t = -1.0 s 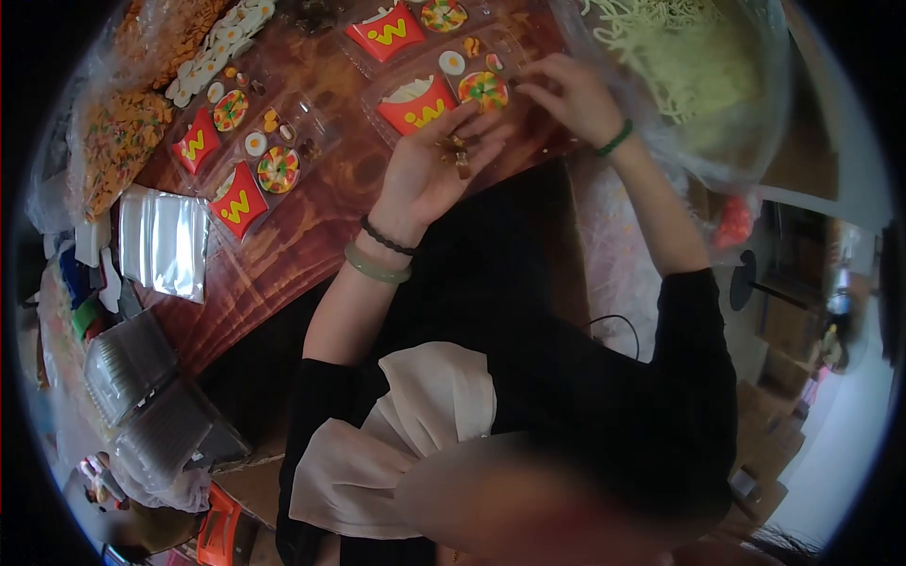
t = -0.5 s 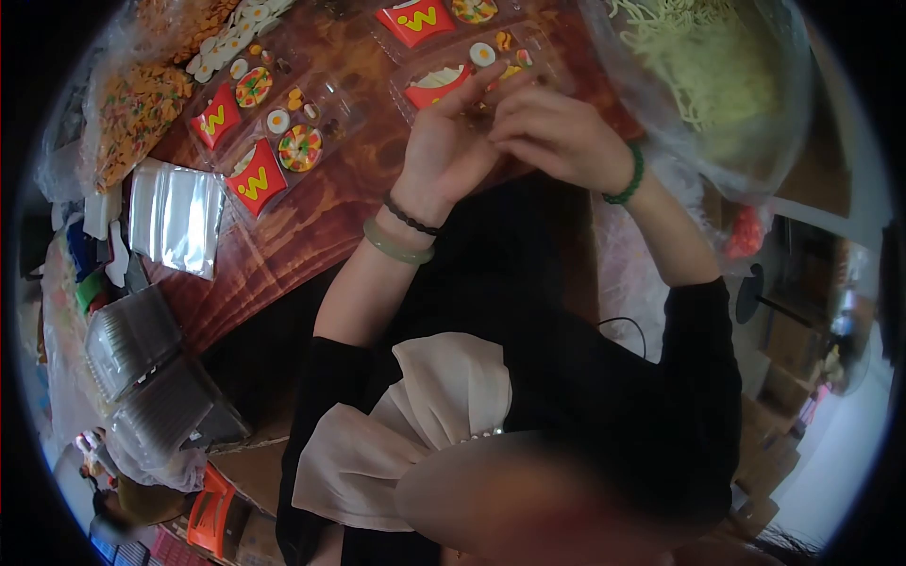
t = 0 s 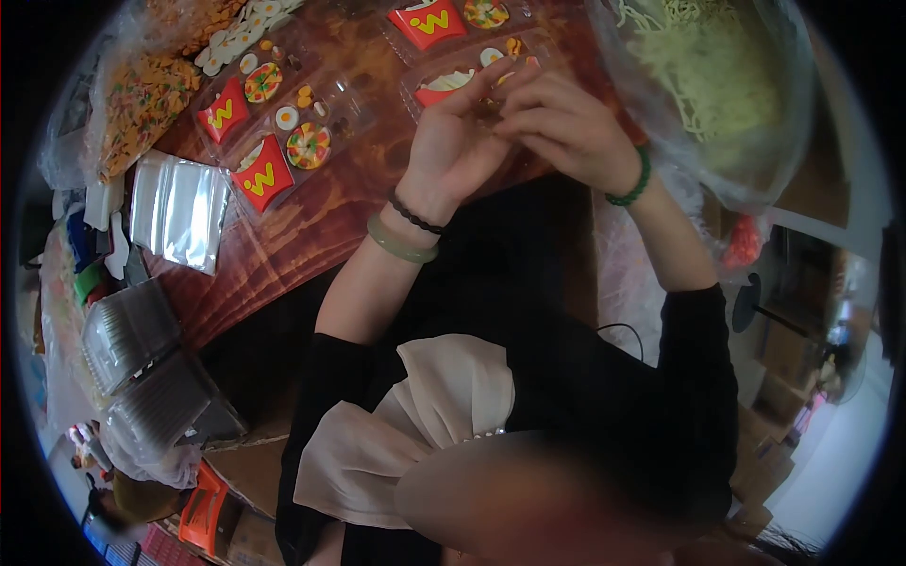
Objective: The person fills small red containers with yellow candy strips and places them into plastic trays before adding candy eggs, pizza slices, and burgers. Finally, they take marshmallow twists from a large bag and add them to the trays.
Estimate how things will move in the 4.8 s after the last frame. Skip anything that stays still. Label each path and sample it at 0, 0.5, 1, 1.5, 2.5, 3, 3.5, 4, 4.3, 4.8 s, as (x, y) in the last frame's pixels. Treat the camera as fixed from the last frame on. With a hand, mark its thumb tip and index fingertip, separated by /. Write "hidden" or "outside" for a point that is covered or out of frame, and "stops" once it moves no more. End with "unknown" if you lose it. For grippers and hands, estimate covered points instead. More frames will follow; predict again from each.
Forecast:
handful of brown cola gummies: (488, 112) (483, 68) hidden hidden hidden hidden hidden hidden hidden hidden
small brown cola gummy: hidden (527, 7) (513, 7) outside outside outside outside outside outside hidden
left hand: (479, 74)/(512, 63) (472, 42)/(499, 34) (409, 11)/(434, 5) outside unknown
right hand: (519, 137)/(512, 123) (536, 14)/(536, 8) (526, 11)/(521, 3) outside outside unknown

